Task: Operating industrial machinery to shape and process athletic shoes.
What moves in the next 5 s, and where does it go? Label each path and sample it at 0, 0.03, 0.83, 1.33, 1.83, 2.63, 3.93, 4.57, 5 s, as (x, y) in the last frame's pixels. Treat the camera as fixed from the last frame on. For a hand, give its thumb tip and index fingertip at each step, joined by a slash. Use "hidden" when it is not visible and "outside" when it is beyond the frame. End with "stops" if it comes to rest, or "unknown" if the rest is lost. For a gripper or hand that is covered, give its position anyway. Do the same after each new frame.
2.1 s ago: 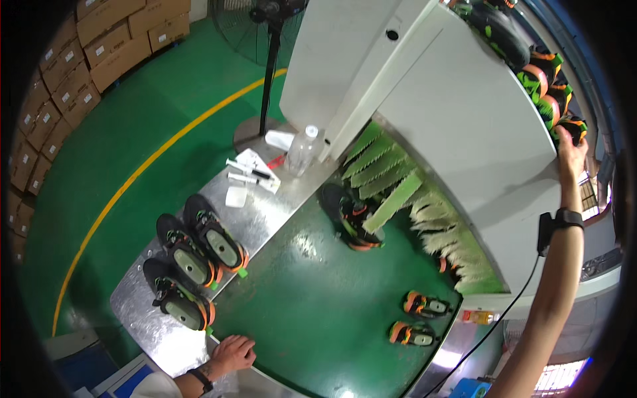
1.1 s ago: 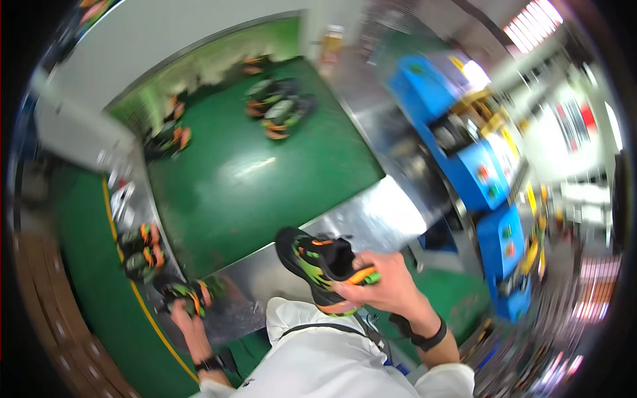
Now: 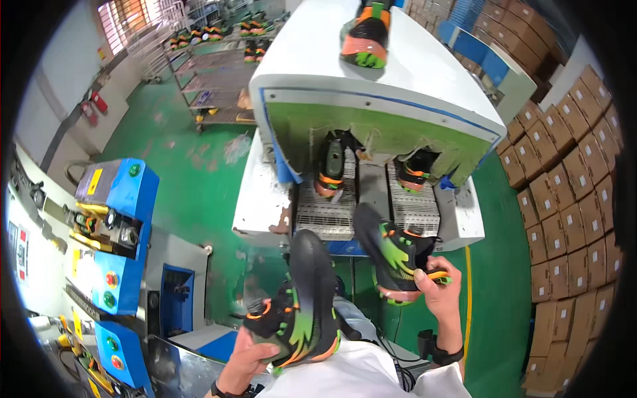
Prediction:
black, green and orange sneaker: (398, 254) (409, 253) (419, 207) (416, 194) (416, 194) (416, 194) hidden hidden hidden
black, green and orange sneaker on a last: (302, 303) (307, 302) (324, 225) (326, 211) (329, 203) (337, 201) hidden hidden hidden
left hand: (279, 349)/(270, 302) (286, 345)/(278, 299) (331, 256)/(312, 221) (339, 244)/(314, 214) (344, 234)/(313, 208) (344, 269)/(321, 240) outside outside outside
right hand: (414, 274)/(428, 275) (418, 274)/(433, 275) (411, 234)/(427, 235) (418, 246)/(432, 240) (327, 272)/(343, 230) (331, 241)/(356, 206) outside outside outside

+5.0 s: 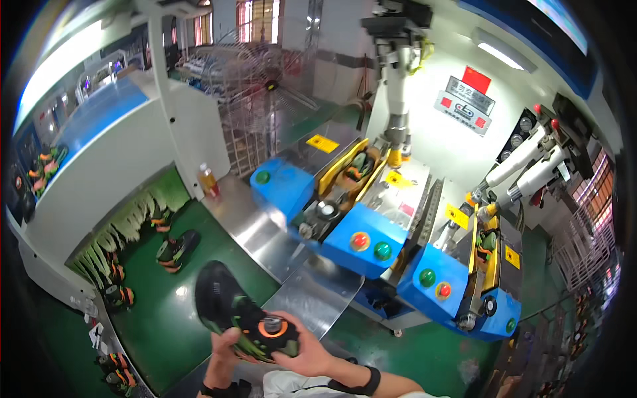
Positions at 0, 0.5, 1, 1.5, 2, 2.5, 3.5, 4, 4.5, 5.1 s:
black, green and orange sneaker on a last: (244, 313) (374, 242) (375, 209) (356, 175) (353, 167) (359, 172) (353, 153) stops
black, green and orange sneaker on a last: (358, 167) (358, 167) (350, 144) (228, 263) (253, 257) (267, 264) (208, 369) (195, 381) (201, 390) hidden
black, green and orange sneaker on a last: (117, 296) (117, 296) (117, 296) (117, 296) (117, 296) (117, 296) (117, 296) (117, 296) (142, 319) (253, 324)
left hand: (237, 333)/(249, 313) (338, 184)/(329, 171) (337, 155)/(344, 144) (213, 287)/(215, 284) (237, 280)/(243, 271) (249, 288)/(247, 274) (221, 377)/(203, 373) (213, 389)/(193, 388) (214, 396)/(199, 396) (227, 333)/(233, 295)
right hand: (272, 355)/(273, 314) (393, 285)/(391, 270) (393, 227)/(397, 226) (366, 169)/(368, 169) (353, 169)/(363, 156) (355, 168)/(371, 160) (322, 335)/(316, 325) (152, 305)/(147, 285) (144, 309)/(149, 305) (278, 358)/(272, 322)

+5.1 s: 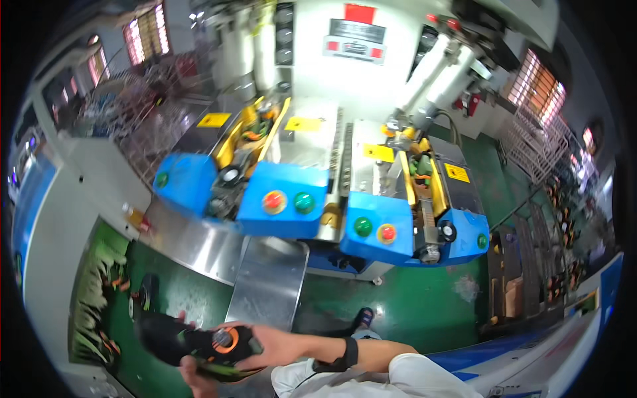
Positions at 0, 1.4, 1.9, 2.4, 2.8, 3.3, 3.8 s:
black, green and orange sneaker on a last: (199, 343) (443, 171) (422, 159) (419, 151) (419, 151) hidden hidden
black, green and orange sneaker on a last: (422, 167) (423, 217) (333, 326) (320, 302) (305, 312) (242, 358) (227, 351)
left hand: (185, 360)/(181, 321) (393, 284)/(359, 248) (319, 368)/(312, 367) (300, 337)/(286, 319) (289, 344)/(272, 325) (265, 356)/(240, 355) outside
right hand: (240, 366)/(221, 334) (439, 171)/(431, 176) (409, 174)/(417, 168) (403, 196)/(407, 177) (321, 254)/(322, 229) (319, 324)/(304, 313) (260, 365)/(256, 345)

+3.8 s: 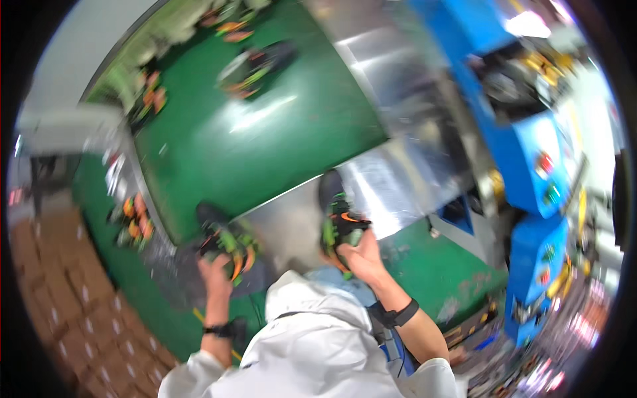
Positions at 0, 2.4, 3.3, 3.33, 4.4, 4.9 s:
black, green and orange sneaker on a last: (563, 71) (563, 71) (563, 71) (563, 71) (356, 53) (366, 103)
black, green and orange sneaker on a last: (256, 68) (247, 70) (523, 236) (534, 238) (540, 83) (537, 75)
left hand: (227, 256)/(217, 238) (204, 229)/(203, 225) (483, 169)/(480, 123) (494, 147)/(491, 101) (301, 76)/(315, 63) (338, 130)/(338, 134)
right hand: (343, 247)/(353, 216) (272, 69)/(271, 63) (499, 264)/(499, 235) (506, 264)/(509, 238) (549, 87)/(548, 92) (535, 69)/(547, 78)

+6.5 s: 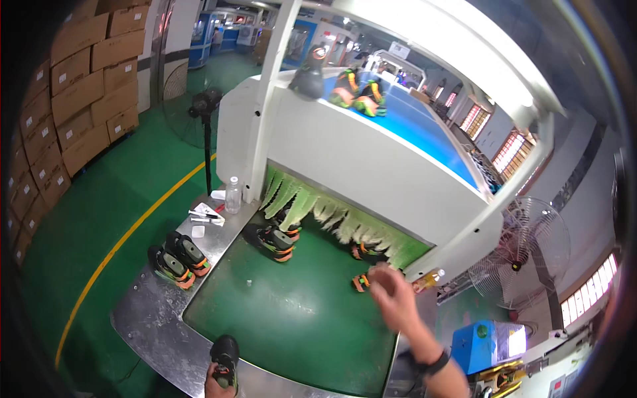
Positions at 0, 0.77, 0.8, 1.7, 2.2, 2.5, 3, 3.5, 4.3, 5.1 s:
black, green and orange sneaker on a last: (224, 360) (227, 368) (229, 367) (338, 397) hidden hidden hidden hidden hidden hidden
black, green and orange sneaker on a last: (271, 242) (271, 242) (271, 242) (271, 242) (271, 242) (271, 242) (271, 242) (271, 242) (265, 241) outside
left hand: (229, 384)/(218, 367) (233, 363)/(230, 367) (233, 360)/(230, 365) (300, 395)/(316, 375) unknown
right hand: (371, 286)/(376, 267) (366, 100)/(376, 94) (366, 102)/(380, 96) outside unknown

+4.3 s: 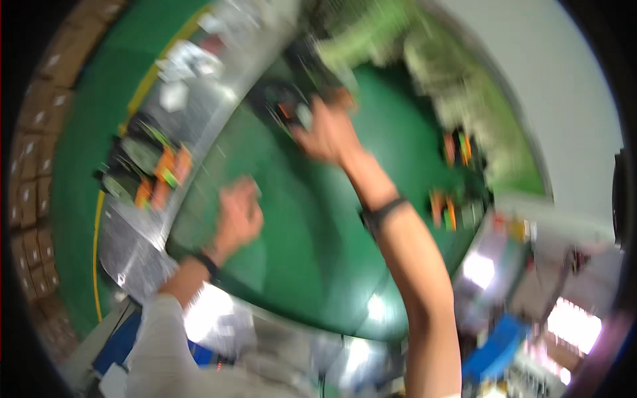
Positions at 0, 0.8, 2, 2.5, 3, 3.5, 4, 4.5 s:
black, green and orange sneaker on a last: hidden outside outside outside outside outside (358, 392) (366, 385)
black, green and orange sneaker on a last: (287, 109) outside outside outside outside outside hidden hidden
left hand: (253, 207)/(250, 186) outside outside outside outside outside (329, 367)/(339, 351) (293, 250)/(297, 231)
right hand: (297, 140)/(312, 122) outside outside outside outside outside outside (403, 352)/(419, 332)

